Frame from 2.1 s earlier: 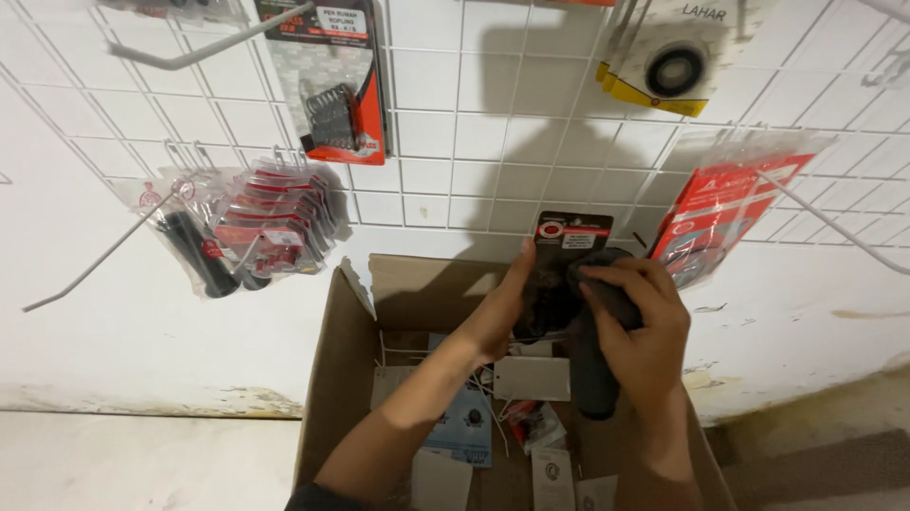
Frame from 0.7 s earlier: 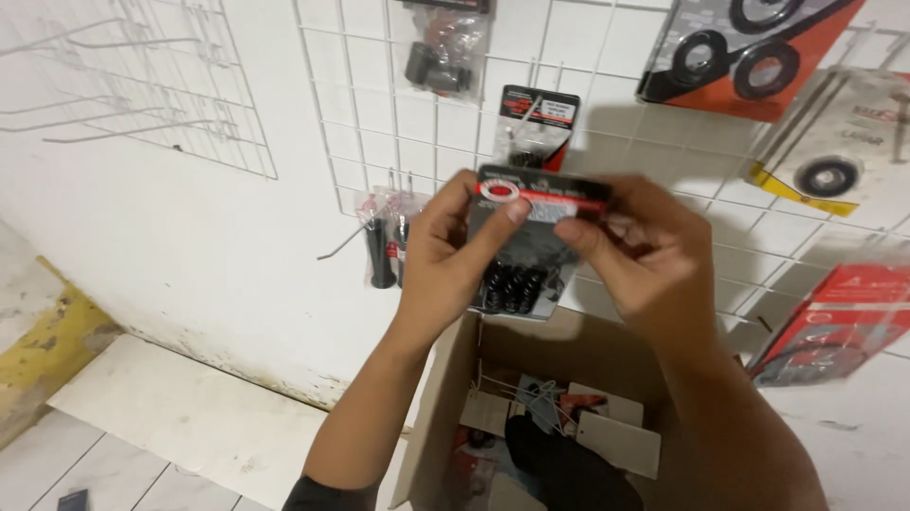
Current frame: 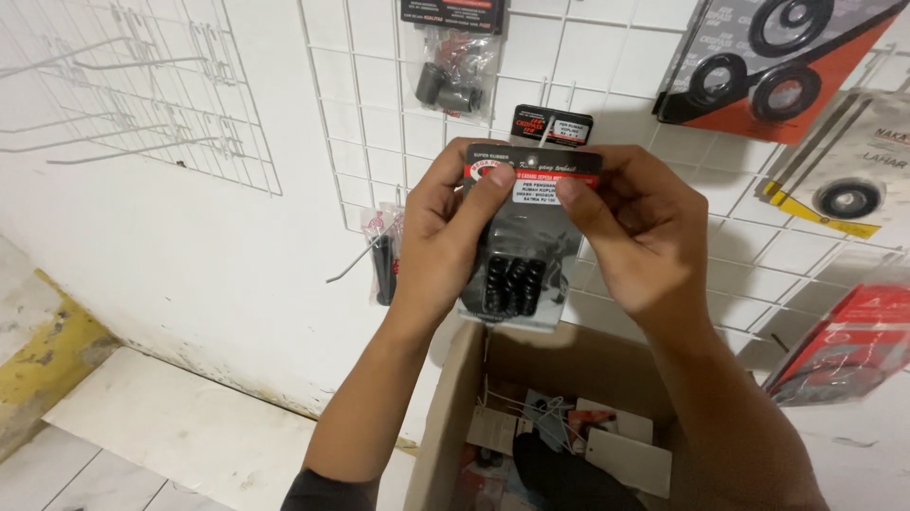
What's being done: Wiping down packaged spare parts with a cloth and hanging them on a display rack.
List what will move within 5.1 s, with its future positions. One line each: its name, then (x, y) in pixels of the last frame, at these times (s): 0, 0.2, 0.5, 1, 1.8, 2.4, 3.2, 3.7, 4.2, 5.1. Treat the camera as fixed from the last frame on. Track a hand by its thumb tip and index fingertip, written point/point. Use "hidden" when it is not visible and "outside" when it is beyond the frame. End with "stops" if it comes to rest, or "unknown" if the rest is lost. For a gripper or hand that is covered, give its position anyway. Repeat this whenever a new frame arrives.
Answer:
black blister pack of springs: (523, 238) (524, 242) (520, 253) (534, 201) (546, 176) (542, 168) stops
dark grey cloth: (569, 480) (569, 480) (569, 480) (569, 480) (569, 480) (569, 480) (579, 425) (576, 440) (622, 459) (858, 358)
black blister pack of springs: (627, 461) (627, 461) (627, 461) (627, 461) (627, 461) (627, 461) (627, 461) (652, 369) (862, 350) outside
left hand: (506, 176)/(518, 164) (509, 169)/(519, 162) (512, 171)/(520, 174) (529, 161)/(521, 158) (535, 142)/(529, 127) (515, 153)/(491, 125) (627, 357)/(617, 354) (601, 367)/(605, 360) (675, 341)/(680, 332) (700, 314)/(695, 307)
right hand: (564, 197)/(566, 167) (566, 199)/(572, 167) (572, 200)/(569, 173) (578, 167)/(575, 155) (582, 163)/(604, 130) (595, 191)/(617, 141) (581, 427)/(553, 391) (559, 424)/(536, 416) (597, 427)/(607, 412) (862, 362)/outside

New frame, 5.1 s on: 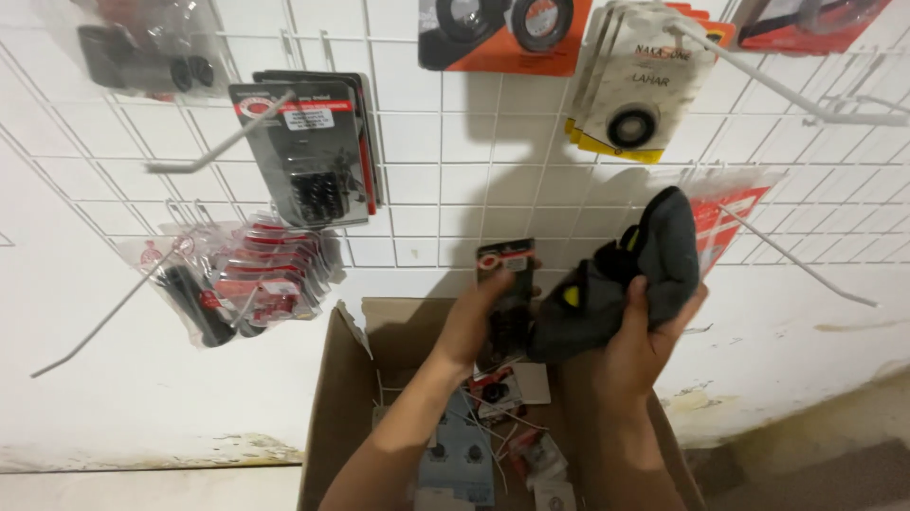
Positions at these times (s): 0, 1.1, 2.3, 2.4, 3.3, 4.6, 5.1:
dark grey cloth: (623, 284) (557, 332) (585, 329) (549, 333) (588, 339) (567, 337) (609, 340)
black blister pack of springs: hidden (581, 339) (566, 327) (579, 332) (563, 342) (582, 349) (584, 357)
left hand: (508, 273)/(513, 264) (521, 294)/(568, 292) (512, 290)/(559, 273) (510, 292)/(558, 277) (515, 301)/(555, 289) (524, 304)/(574, 279) (531, 304)/(584, 278)
right hand: (642, 278)/(697, 261) (518, 344)/(567, 307) (592, 334)/(585, 304) (555, 354)/(541, 331) (596, 350)/(587, 320) (580, 375)/(563, 349) (617, 352)/(606, 319)

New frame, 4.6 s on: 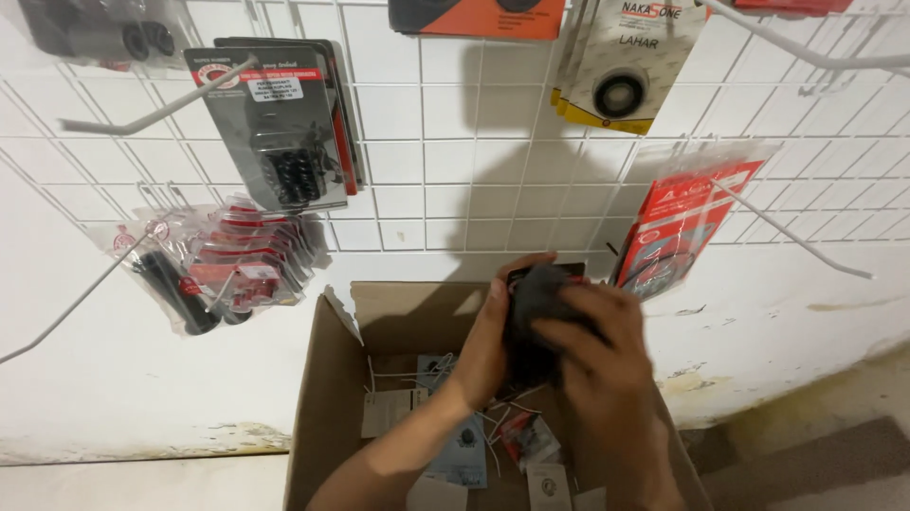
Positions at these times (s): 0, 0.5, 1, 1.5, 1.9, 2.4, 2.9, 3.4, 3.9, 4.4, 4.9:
dark grey cloth: (540, 315) (585, 316) (556, 319) (583, 329) (583, 320) (586, 315) (563, 326) (561, 329) (588, 314) (587, 319) (562, 327)
black blister pack of springs: (535, 329) (536, 328) (537, 353) (532, 332) (533, 320) (546, 336) (544, 342) (542, 348) (546, 331) (545, 342) (543, 345)
left hand: (498, 282)/(551, 255) (504, 282)/(562, 253) (522, 298)/(568, 286) (495, 333)/(505, 282) (499, 294)/(505, 281) (519, 300)/(568, 304) (518, 303)/(555, 286) (506, 301)/(532, 286) (516, 295)/(570, 296) stops
right hand: (559, 354)/(540, 328) (598, 330)/(586, 296) (558, 354)/(544, 326) (602, 348)/(582, 317) (601, 349)/(580, 314) (585, 345)/(575, 312) (581, 352)/(586, 296) (580, 352)/(564, 307) (602, 332)/(590, 287) (593, 334)/(586, 296) (568, 357)/(556, 315)

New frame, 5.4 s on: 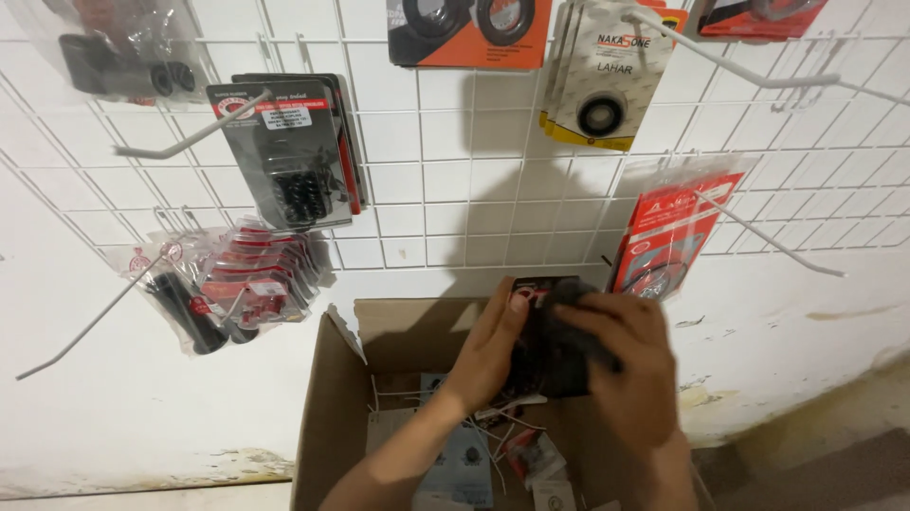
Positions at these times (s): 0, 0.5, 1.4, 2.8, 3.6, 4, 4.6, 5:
dark grey cloth: (569, 334) (576, 333) (558, 330) (554, 353) (525, 396) (524, 396) (531, 376) (553, 374)
black blister pack of springs: (532, 341) (527, 341) (533, 353) (499, 301) (458, 300) (494, 308) (524, 307) (532, 322)
left hand: (517, 305)/(513, 280) (506, 300)/(503, 277) (519, 304)/(560, 301) (466, 270)/(506, 280) (406, 282)/(456, 241) (490, 327)/(491, 266) (495, 311)/(546, 285) (516, 323)/(551, 307)
right hand: (578, 351)/(558, 312) (566, 350)/(560, 313) (562, 347)/(551, 315) (561, 354)/(542, 313) (524, 395)/(501, 361) (522, 377)/(515, 332) (535, 367)/(530, 320) (568, 361)/(553, 313)

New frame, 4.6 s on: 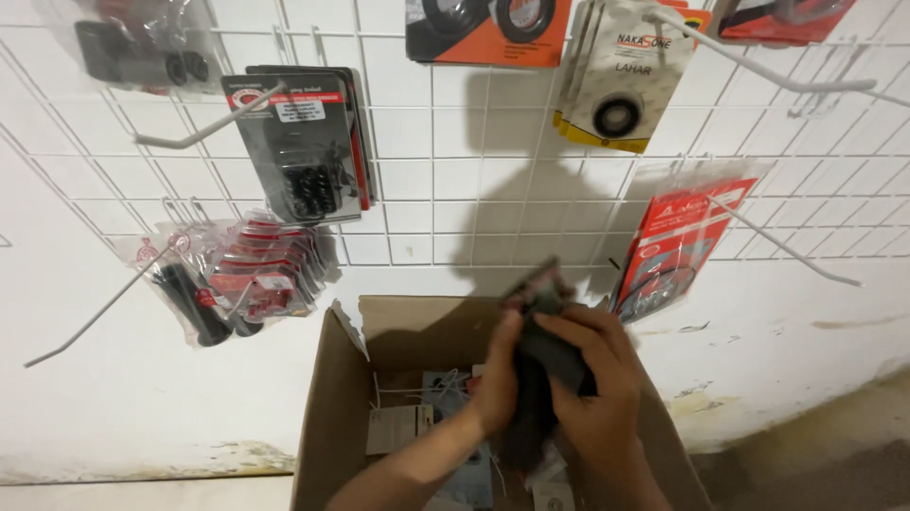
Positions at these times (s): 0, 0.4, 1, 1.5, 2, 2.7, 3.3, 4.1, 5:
dark grey cloth: (540, 379) (563, 378) (555, 377) (564, 355) (552, 361) (536, 419) (533, 422) (542, 427) (550, 397)
black blister pack of springs: (535, 309) (540, 326) (537, 324) (520, 319) (506, 308) (473, 322) (492, 359) (483, 351) (471, 326)
left hand: (505, 313)/(556, 289) (526, 326)/(560, 310) (528, 327)/(564, 301) (486, 303)/(525, 290) (461, 293)/(522, 275) (453, 350)/(470, 275) (506, 426)/(484, 340) (503, 422)/(479, 334) (439, 355)/(469, 269)
right hand: (544, 371)/(541, 323) (578, 365)/(565, 317) (583, 376)/(557, 325) (571, 361)/(560, 316) (558, 347)/(555, 307) (524, 382)/(525, 361) (526, 388)/(529, 371) (529, 391)/(528, 359) (546, 368)/(546, 342)

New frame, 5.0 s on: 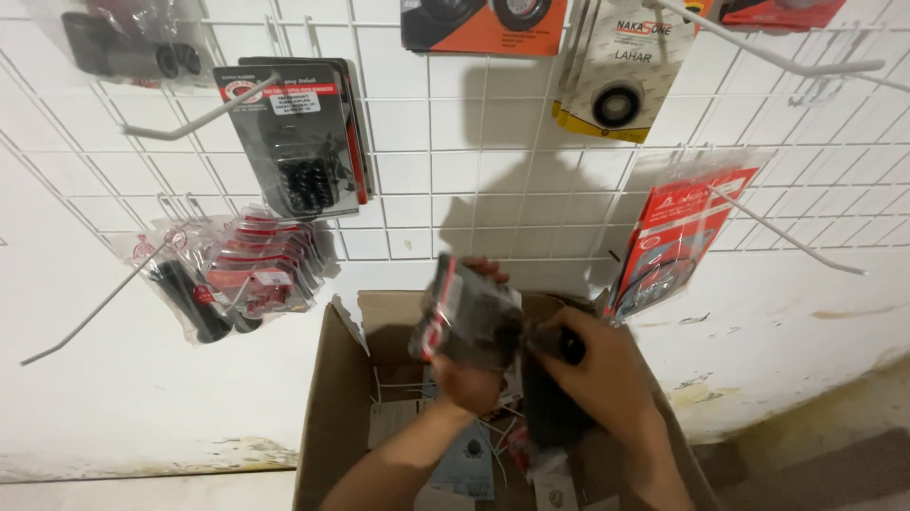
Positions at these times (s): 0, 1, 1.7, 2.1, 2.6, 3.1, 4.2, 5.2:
dark grey cloth: (552, 389) (564, 375) (560, 351) (553, 343) (546, 353) (545, 347) (575, 343) (559, 380)
black blister pack of springs: (471, 318) (461, 284) (471, 292) (469, 295) (471, 301) (470, 304) (497, 300) (542, 316)
left hand: (439, 349)/(468, 260) (413, 249)/(466, 218) (416, 253)/(481, 234) (418, 258)/(467, 235) (423, 267)/(468, 247) (424, 268)/(467, 251) (465, 267)/(525, 262) (530, 304)/(554, 291)
right hand: (547, 360)/(547, 333) (551, 373)/(530, 338) (561, 386)/(520, 338) (552, 388)/(507, 335) (514, 358)/(515, 336) (520, 350)/(523, 329) (556, 333)/(581, 294) (547, 371)/(551, 338)

